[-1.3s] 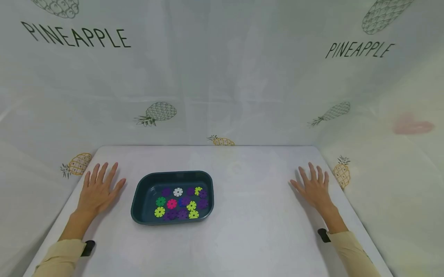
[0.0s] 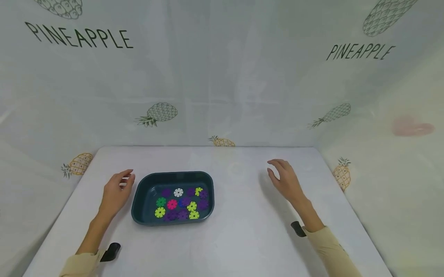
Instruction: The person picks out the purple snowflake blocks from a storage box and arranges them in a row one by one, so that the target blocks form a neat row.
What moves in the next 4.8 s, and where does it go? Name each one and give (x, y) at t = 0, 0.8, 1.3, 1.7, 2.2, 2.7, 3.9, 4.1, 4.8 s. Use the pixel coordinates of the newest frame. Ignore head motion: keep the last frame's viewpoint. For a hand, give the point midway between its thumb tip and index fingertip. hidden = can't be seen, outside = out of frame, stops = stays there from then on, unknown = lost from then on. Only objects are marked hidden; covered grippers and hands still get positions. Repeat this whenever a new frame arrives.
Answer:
purple snowflake block: (191, 192) (191, 192) (191, 192) (191, 192) (191, 192) (190, 192) (202, 168) (208, 164) (217, 166)
left hand: (129, 175) (139, 183) stops
right hand: (271, 168) (238, 171) (214, 178) (198, 186) (189, 193) (188, 194) (203, 169) (210, 165) (220, 166)

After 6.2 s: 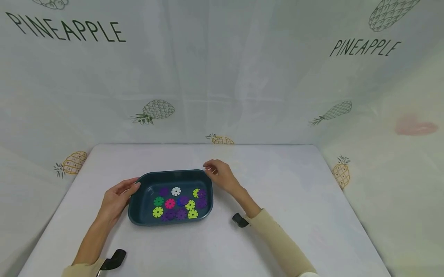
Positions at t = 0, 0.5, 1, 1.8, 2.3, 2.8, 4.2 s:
purple snowflake block: (184, 200) (184, 200) (184, 200) (184, 200) (184, 194) (187, 182) (219, 161)
right hand: (204, 170) (193, 181) (181, 196) (181, 205) (183, 197) (185, 185) (222, 160)

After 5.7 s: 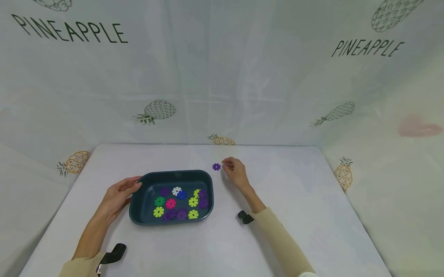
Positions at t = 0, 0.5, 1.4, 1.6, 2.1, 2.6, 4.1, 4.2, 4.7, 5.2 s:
purple snowflake block: (165, 192) (165, 192) (165, 192) (165, 192) (165, 192) (165, 193) (178, 183) (182, 179) (196, 168) (214, 165)
right hand: (223, 165) (207, 166) (167, 183) (163, 186) (163, 190) (164, 196) (177, 185) (179, 182) (196, 169) (216, 165)

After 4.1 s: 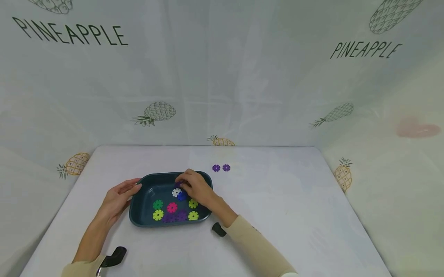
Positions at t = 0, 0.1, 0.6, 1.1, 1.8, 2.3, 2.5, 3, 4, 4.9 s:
purple snowflake block: (178, 185) (181, 181) (196, 169) (214, 166) (232, 166) (235, 168) stops
right hand: (177, 186) (179, 183) (195, 170) (216, 166) (234, 166) (238, 167) (239, 168) (237, 170) (224, 175) (197, 195)

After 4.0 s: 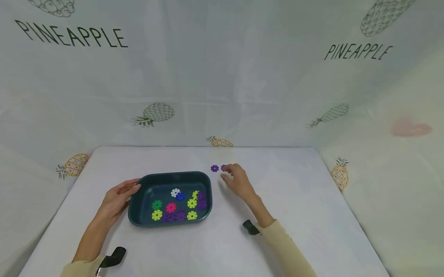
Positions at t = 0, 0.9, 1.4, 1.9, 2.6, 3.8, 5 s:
purple snowflake block: (202, 195) hidden hidden hidden hidden (202, 180) (235, 165)
right hand: (223, 175) (196, 194) (194, 200) (195, 202) (194, 202) (199, 183) (236, 167)

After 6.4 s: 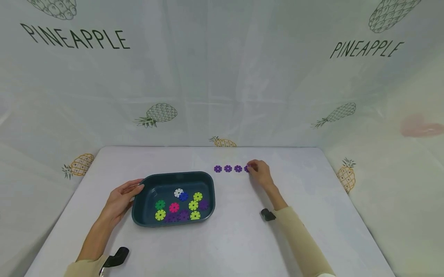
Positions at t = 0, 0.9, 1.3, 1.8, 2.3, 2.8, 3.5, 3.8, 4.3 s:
right hand: (250, 167) (248, 171) (239, 172) (222, 178) (206, 189) (198, 201) (198, 205) (198, 205) (198, 196)

